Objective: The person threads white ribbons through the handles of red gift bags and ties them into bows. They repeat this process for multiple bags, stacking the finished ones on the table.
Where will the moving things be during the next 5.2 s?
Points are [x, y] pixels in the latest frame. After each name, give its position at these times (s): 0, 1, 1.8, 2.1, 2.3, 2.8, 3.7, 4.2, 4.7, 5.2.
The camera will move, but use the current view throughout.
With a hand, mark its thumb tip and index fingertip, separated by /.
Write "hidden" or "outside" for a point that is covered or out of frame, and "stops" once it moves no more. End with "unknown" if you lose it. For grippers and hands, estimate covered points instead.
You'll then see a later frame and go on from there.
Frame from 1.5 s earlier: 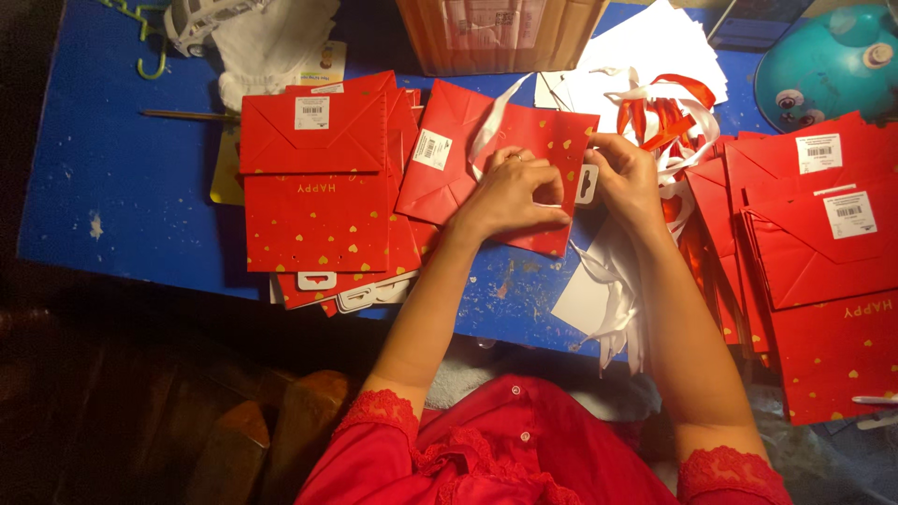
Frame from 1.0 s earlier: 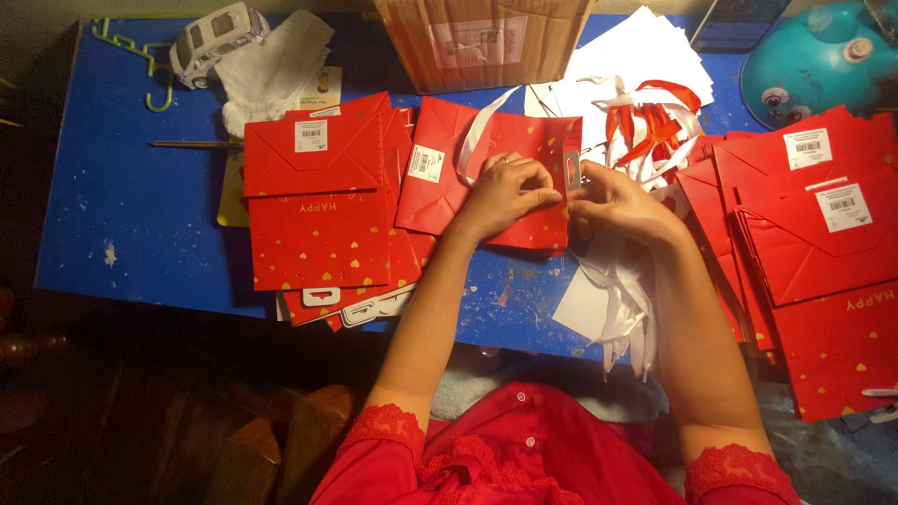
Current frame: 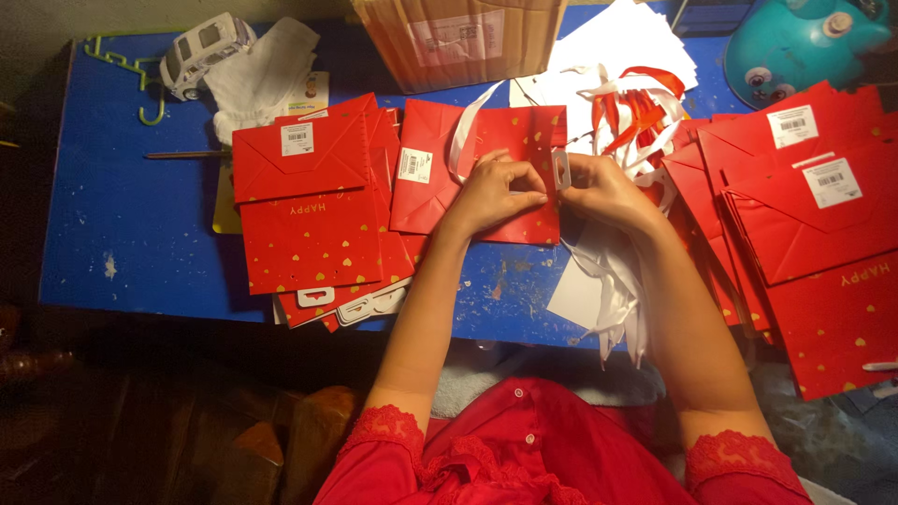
white satin ribbon: [460, 137] [476, 147] [473, 144] [476, 140] [475, 141] [482, 144] [550, 165] [531, 149] [549, 165] [553, 175]
left hand: [543, 200]/[535, 195] [539, 185]/[525, 170] [543, 185]/[527, 174] stops
right hand: [560, 195]/[544, 182] [569, 174]/[566, 173] [560, 183]/[565, 178] [569, 172]/[571, 170] [555, 194]/[556, 179] [566, 178]/[563, 163] [566, 173]/[564, 161] [551, 192]/[560, 182] [549, 192]/[557, 177] [553, 192]/[555, 173]

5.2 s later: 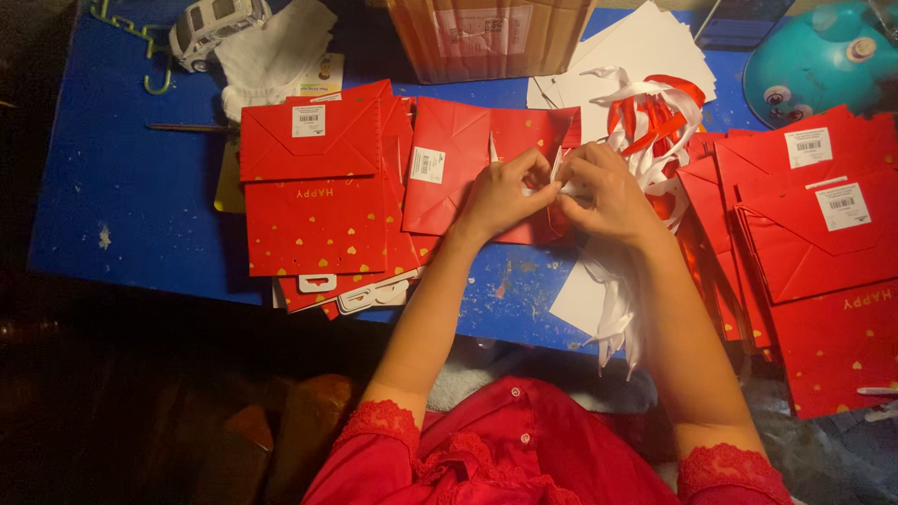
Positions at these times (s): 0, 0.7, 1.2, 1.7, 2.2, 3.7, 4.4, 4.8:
white satin ribbon: [564, 182] [564, 179] [558, 177] [550, 191] [545, 191] [551, 192] [564, 181] [564, 181]
left hand: [558, 187]/[543, 178] [557, 187]/[542, 176] [555, 186]/[533, 192] [555, 205]/[538, 194] [545, 206]/[537, 191] stops

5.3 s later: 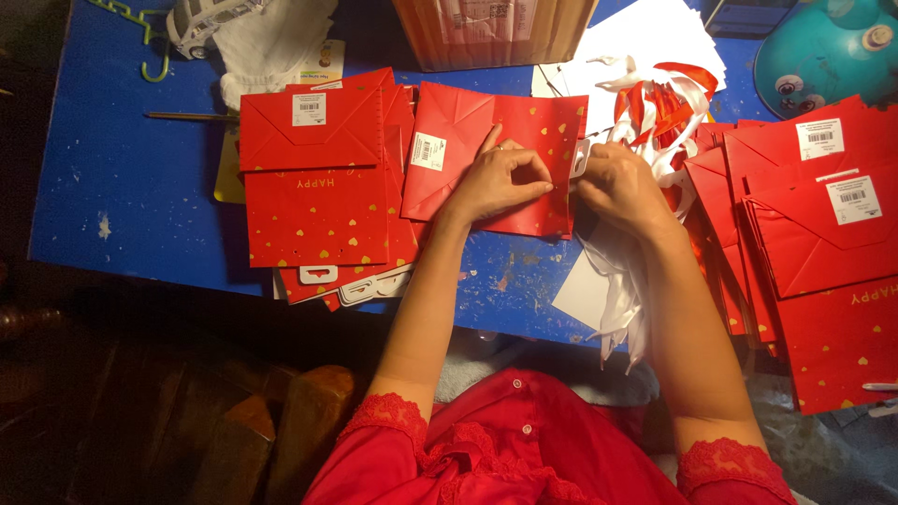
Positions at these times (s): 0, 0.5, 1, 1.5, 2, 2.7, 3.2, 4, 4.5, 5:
red gift bag with gold hearts: [494, 160] [495, 157] [498, 154] [488, 163] [528, 126] [523, 164] [517, 168] stops
white satin ribbon: [588, 160] [612, 145] [643, 185] hidden hidden hidden hidden hidden hidden hidden
white satin ribbon: hidden hidden hidden hidden [594, 175] [591, 160] [580, 172] [568, 170] [562, 169] [562, 174]
left hand: [549, 191]/[541, 185] [598, 208]/[567, 143] [571, 183]/[565, 132] [546, 179]/[559, 148] [519, 174]/[530, 177] [575, 142]/[582, 126] [583, 152]/[570, 153] [568, 151]/[565, 149] [562, 151]/[558, 150] [559, 158]/[554, 162]
right hand: [584, 183]/[574, 173] [645, 129]/[640, 122] [688, 160]/[677, 153] [600, 196]/[578, 165] [594, 171]/[594, 165] [609, 145]/[590, 161] [605, 127]/[597, 139] [571, 150]/[573, 149] [578, 149]/[583, 149] [589, 150]/[583, 147]

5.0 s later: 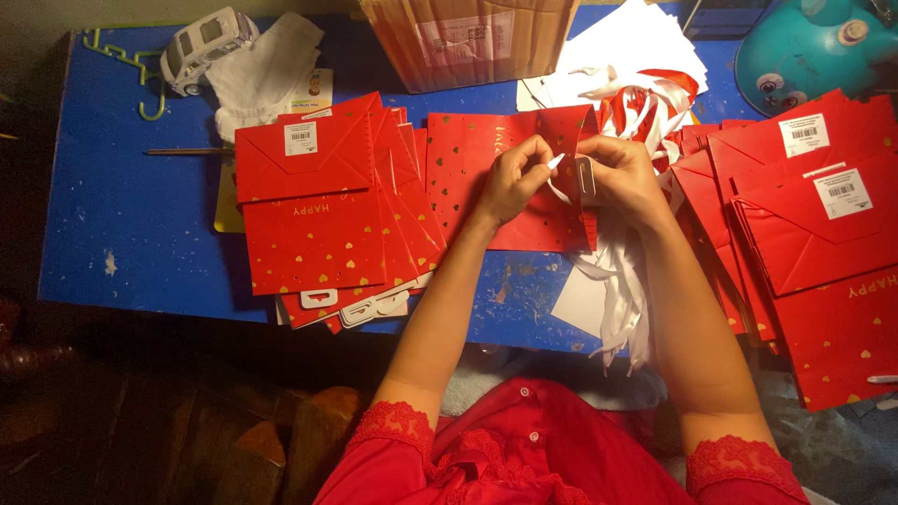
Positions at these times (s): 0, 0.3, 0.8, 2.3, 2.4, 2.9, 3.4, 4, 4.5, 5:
white satin ribbon: [553, 182] [554, 182] [554, 185] [548, 190] [548, 190] [542, 191] [541, 191] [539, 198] [536, 207] [529, 216]
left hand: [549, 168]/[545, 171] [556, 154]/[550, 159] [558, 154]/[551, 164] [568, 153]/[563, 155] [568, 153]/[562, 155] [558, 148]/[551, 155] [551, 152]/[544, 156] [564, 139]/[559, 141] [567, 150]/[564, 148] [568, 151]/[565, 143]

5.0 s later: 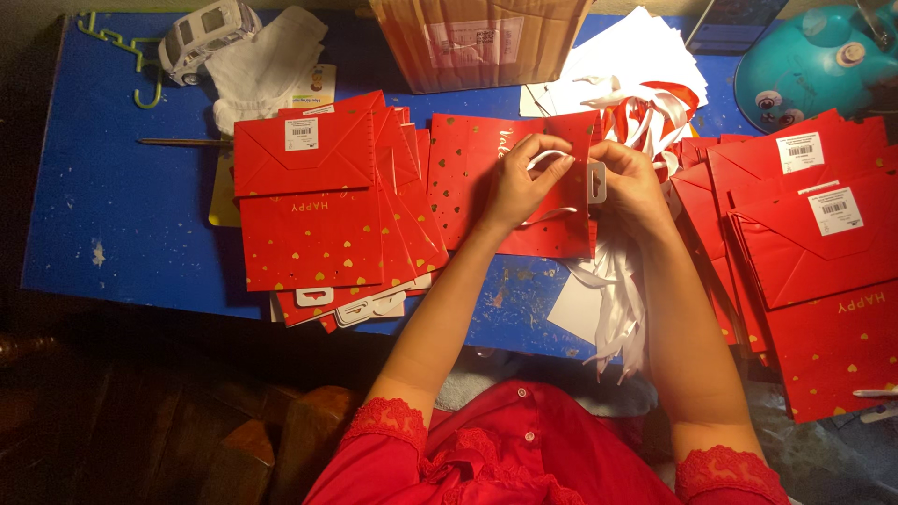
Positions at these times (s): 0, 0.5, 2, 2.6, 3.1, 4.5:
white satin ribbon: [526, 222] [523, 227] [528, 235] [528, 236] [526, 235] [523, 243]

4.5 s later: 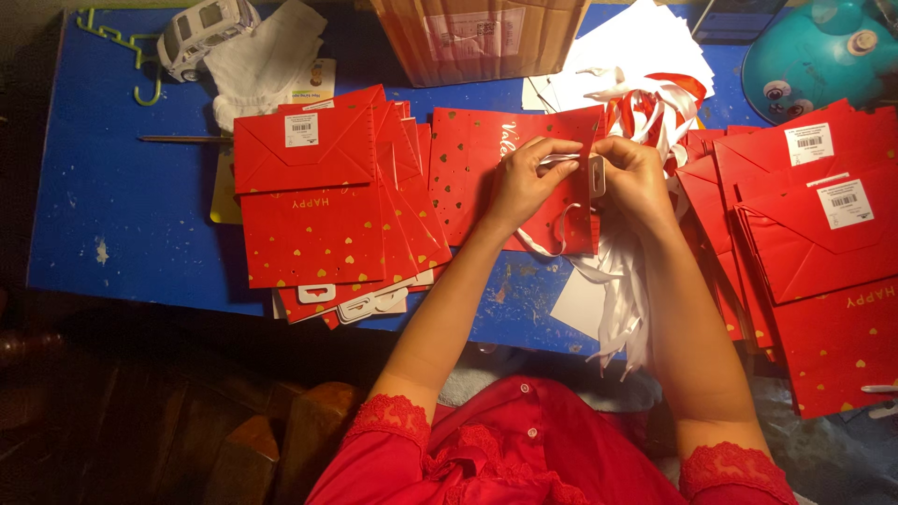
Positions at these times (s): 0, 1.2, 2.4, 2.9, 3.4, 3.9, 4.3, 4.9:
red gift bag with gold hearts: [515, 181] [505, 161] [505, 160] [507, 159] stops
white satin ribbon: [526, 238] [492, 146] [491, 146] [488, 146] [481, 146] [475, 152] [472, 155] [478, 163]
left hand: [574, 164]/[577, 147] [569, 176]/[555, 170] [566, 178]/[557, 174] [565, 170]/[555, 166] stops
right hand: [589, 154]/[585, 157] [585, 159]/[574, 152] [587, 164]/[586, 159] [584, 178]/[583, 172] [592, 156]/[583, 143] [596, 150]/[591, 142] [587, 179]/[577, 155] [594, 154]/[591, 133]

